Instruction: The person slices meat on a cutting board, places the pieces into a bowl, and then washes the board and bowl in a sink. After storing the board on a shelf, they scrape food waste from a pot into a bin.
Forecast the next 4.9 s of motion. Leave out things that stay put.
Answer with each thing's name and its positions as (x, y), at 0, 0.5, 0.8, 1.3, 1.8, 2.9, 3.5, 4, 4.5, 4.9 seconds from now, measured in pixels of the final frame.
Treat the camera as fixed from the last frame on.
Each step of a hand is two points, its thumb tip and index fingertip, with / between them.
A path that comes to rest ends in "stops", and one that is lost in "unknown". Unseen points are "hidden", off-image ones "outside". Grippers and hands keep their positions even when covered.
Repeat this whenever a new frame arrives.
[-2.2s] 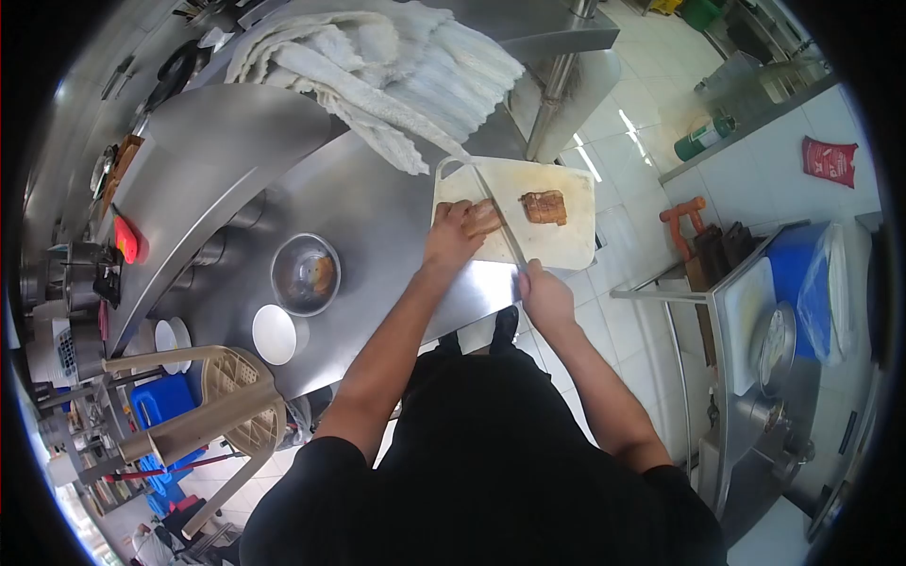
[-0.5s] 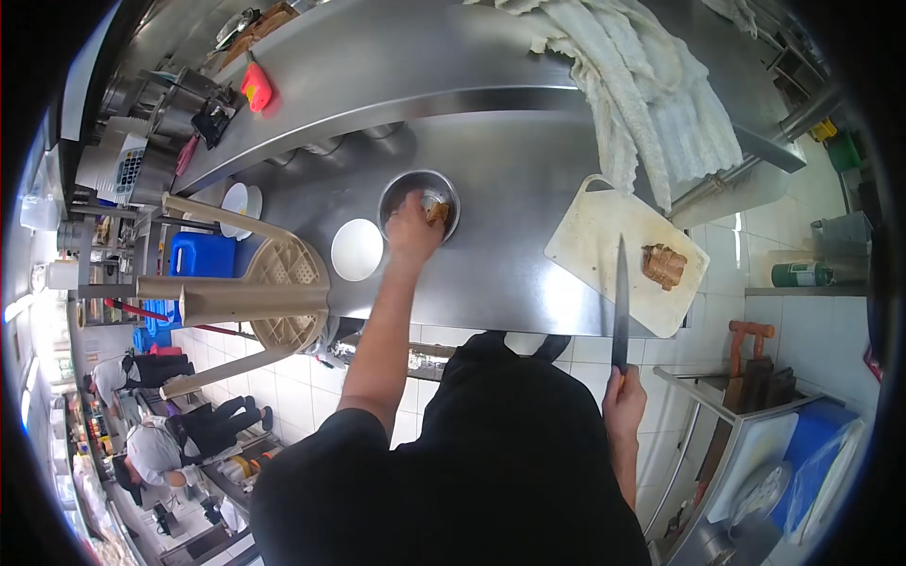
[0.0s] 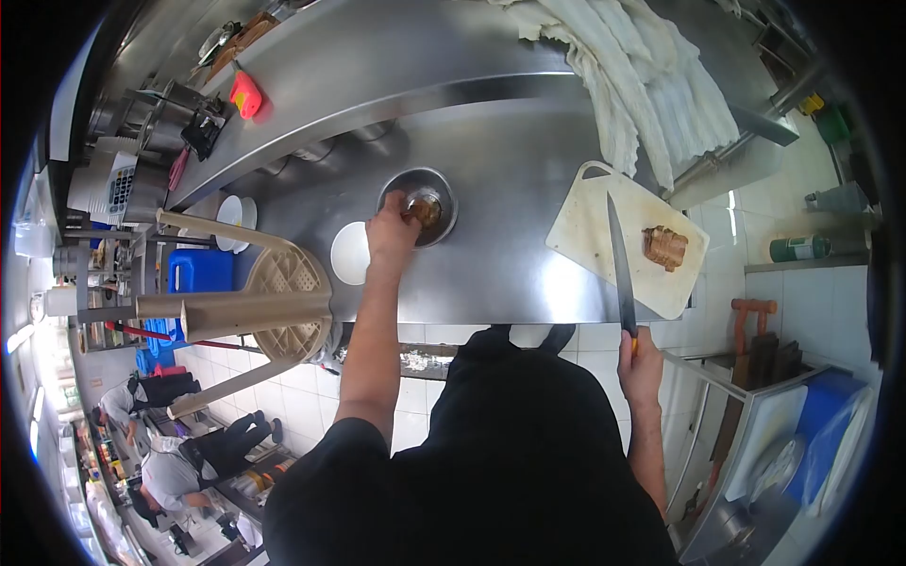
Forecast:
knife with orange handle: (624, 290) (631, 299) (634, 297) (622, 275) (612, 249) (617, 257) (609, 264) (624, 257) (633, 272) (623, 257)
piece of browned meat: (422, 212) (534, 196) (614, 246) (619, 247) (616, 244) (614, 251) (614, 251) (615, 250) (619, 251) (623, 250)
left hand: (410, 219)/(402, 197) (524, 206)/(517, 187) (604, 239)/(595, 219) (607, 232)/(607, 226) (605, 233)/(605, 231) (599, 267)/(601, 241) (599, 265)/(600, 243) (603, 265)/(604, 236) (617, 261)/(619, 244) (618, 261)/(619, 244)
right hand: (626, 334)/(632, 339) (628, 338)/(633, 346) (634, 336)/(640, 344) (626, 311)/(635, 316) (617, 289)/(622, 286) (624, 298)/(631, 296) (613, 302)/(620, 302) (632, 299)/(637, 300) (644, 313)/(646, 311) (632, 299)/(637, 296)

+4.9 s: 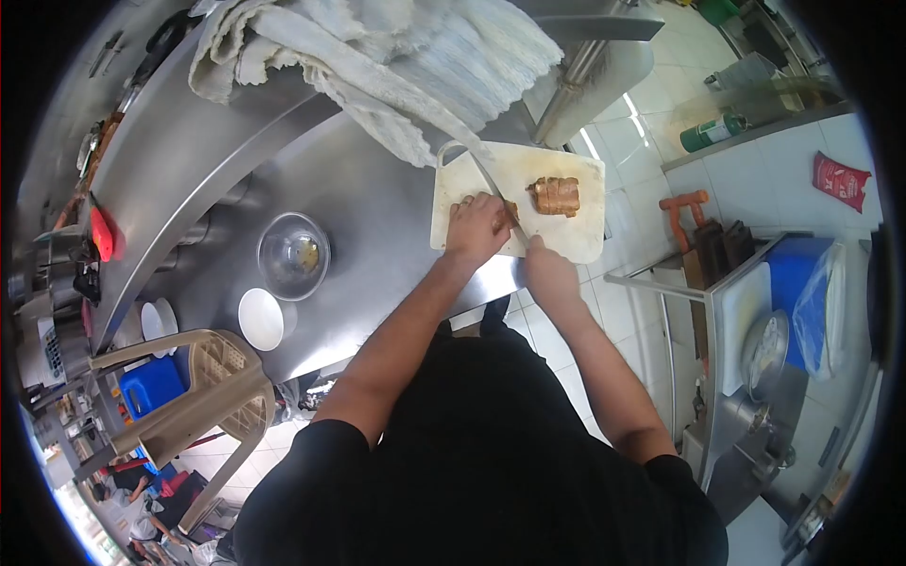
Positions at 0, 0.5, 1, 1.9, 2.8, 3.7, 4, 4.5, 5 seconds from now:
knife with orange handle: (512, 221) (519, 239) (519, 244) (523, 256) (500, 230) stops
white paper bowl: (262, 320) (262, 320) (262, 320) (262, 320) (262, 320) (361, 296) (373, 273) stops
piece of browned meat: (507, 215) (507, 220) (503, 221) (489, 225) stops
left hand: (505, 228)/(501, 211) (504, 231)/(500, 212) (506, 237)/(501, 216) (488, 253)/(470, 206) (404, 270)/(380, 250) (368, 336)/(363, 324) (377, 325)/(358, 300) (483, 254)/(472, 219) (485, 249)/(476, 217)
right hand: (535, 261)/(539, 256) (532, 278)/(538, 275) (528, 273)/(536, 270) (535, 284)/(547, 281) (482, 216)/(484, 210) (369, 296)/(367, 286) (514, 242)/(511, 217) (500, 247)/(502, 210) (497, 245)/(498, 215)

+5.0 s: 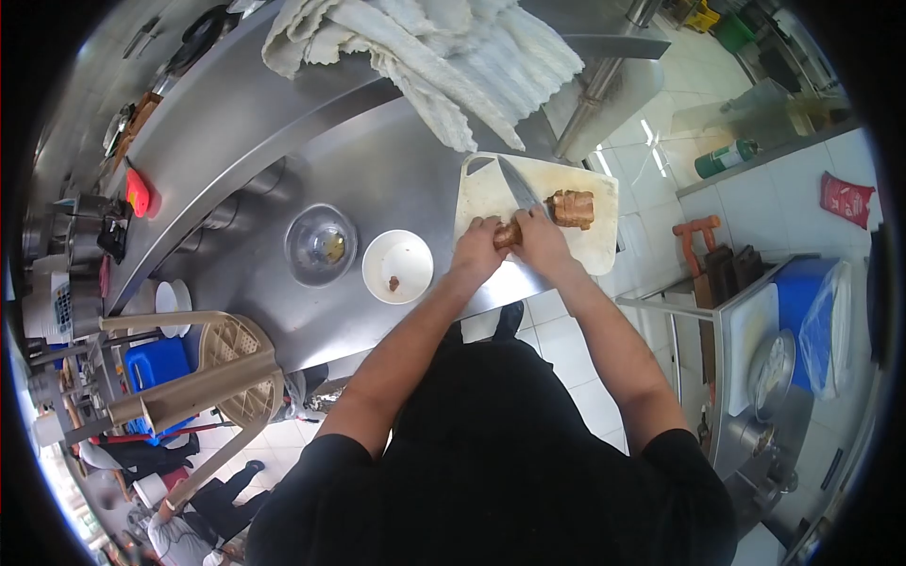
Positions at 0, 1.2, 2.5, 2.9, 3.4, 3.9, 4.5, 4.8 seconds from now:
pile of sliced browned meat: (572, 209) (578, 210) (583, 211) (585, 207) (569, 205) (480, 214) (412, 279) (411, 265)
piece of browned meat: (507, 235) (561, 207) hidden hidden hidden hidden hidden hidden
left hand: (505, 251)/(498, 221) (564, 206)/(550, 193) (579, 204)/(574, 217) (577, 201)/(576, 212) (561, 199)/(558, 213) (464, 218)/(463, 209) (386, 258)/(393, 285) (350, 277)/(344, 281)
right hand: (516, 248)/(519, 220) (600, 203)/(603, 195) (611, 201)/(593, 206) (612, 195)/(593, 200) (594, 193)/(578, 201) (505, 197)/(492, 201) (401, 249)/(417, 257) (408, 242)/(417, 241)

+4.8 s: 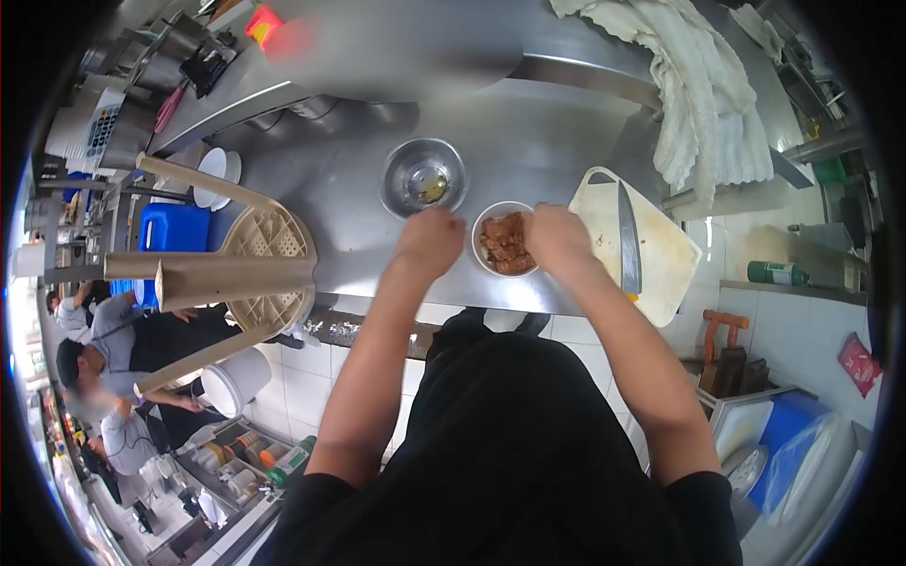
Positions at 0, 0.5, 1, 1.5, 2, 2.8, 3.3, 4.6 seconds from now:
steel mixing bowl: (423, 180) (423, 180) (423, 180) (423, 180) (423, 180) (423, 181) (390, 284) (374, 505)
white paper bowl: (507, 239) (507, 239) (507, 239) (507, 239) (507, 239) (507, 239) (505, 237) (256, 423)
pile of sliced browned meat: (507, 242) (507, 242) (507, 242) (507, 242) (507, 242) (507, 242) (506, 241) (257, 424)
left hand: (461, 227)/(449, 228) (427, 286)/(430, 278) (449, 280)/(440, 268) (451, 275)/(437, 264) (435, 264)/(419, 254) (399, 193)/(403, 213) (370, 316)/(372, 324) (383, 518)/(393, 515)
right hand: (533, 221)/(538, 224) (607, 289)/(611, 287) (637, 318)/(642, 321) (630, 311)/(638, 308) (613, 295)/(621, 295) (612, 256)/(614, 257) (535, 235)/(538, 231) (250, 432)/(252, 429)

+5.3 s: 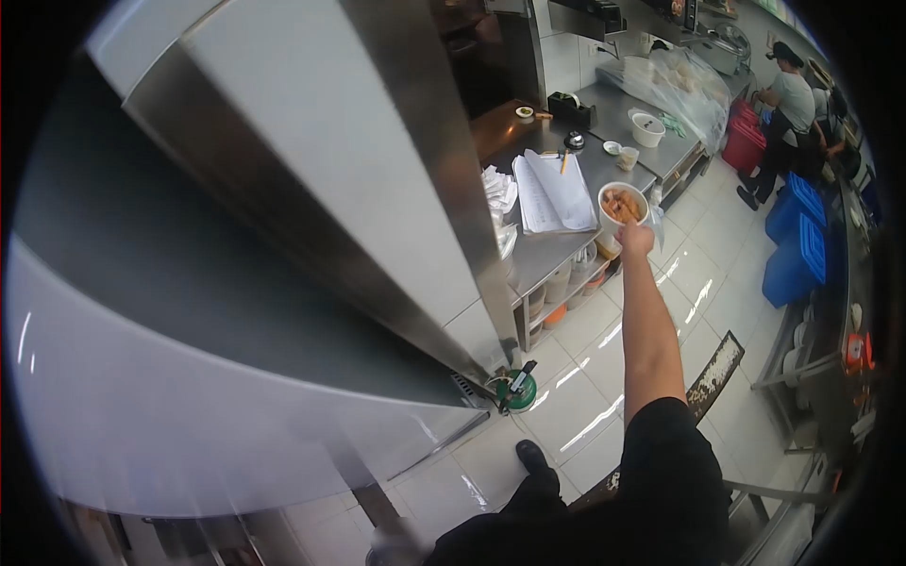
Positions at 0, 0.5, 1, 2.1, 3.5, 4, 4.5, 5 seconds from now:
steel mixing bowl: (394, 552) (414, 558) outside outside outside stops
white paper bowl: (623, 207) (605, 156) hidden hidden hidden hidden hidden hidden
pile of sliced browned meat: (621, 207) (606, 151) hidden hidden hidden hidden hidden hidden
left hand: (412, 541)/(407, 542) (417, 549)/(418, 550) outside outside unknown
right hand: (628, 216)/(624, 222) (590, 375)/(593, 376) (507, 463)/(516, 463) outside unknown

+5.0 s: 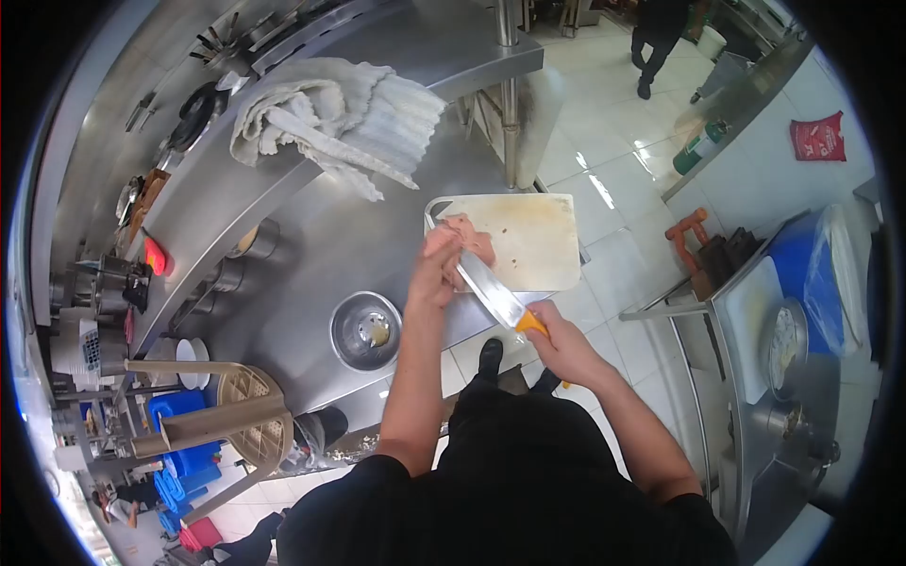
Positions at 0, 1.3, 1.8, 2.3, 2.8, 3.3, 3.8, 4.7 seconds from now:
knife with orange handle: (503, 301) (591, 266) (567, 239) (575, 236) stops
white cutting board with handle: (505, 243) (505, 243) (505, 243) (505, 243) (481, 269) (488, 279) (565, 355) (727, 524)
steel mixing bowl: (365, 331) (365, 331) (365, 331) (365, 331) (365, 331) (365, 331) (374, 326) (706, 405)
pink cleaning cloth: (462, 246) (463, 294) (429, 295) (290, 361) (284, 344) (320, 373) (376, 383) (749, 487)
left hand: (460, 240)/(457, 230) (454, 291)/(434, 280) (436, 291)/(424, 275) (301, 351)/(298, 337) (263, 337)/(290, 331) (325, 347)/(326, 363) (357, 345)/(358, 347) (699, 409)/(696, 408)
right hand: (531, 331)/(531, 309) (608, 307)/(609, 289) (581, 244)/(586, 238) (527, 136)/(536, 130) (520, 250)/(539, 245) (545, 288)/(544, 294) (632, 396)/(624, 384) (718, 555)/(716, 552)

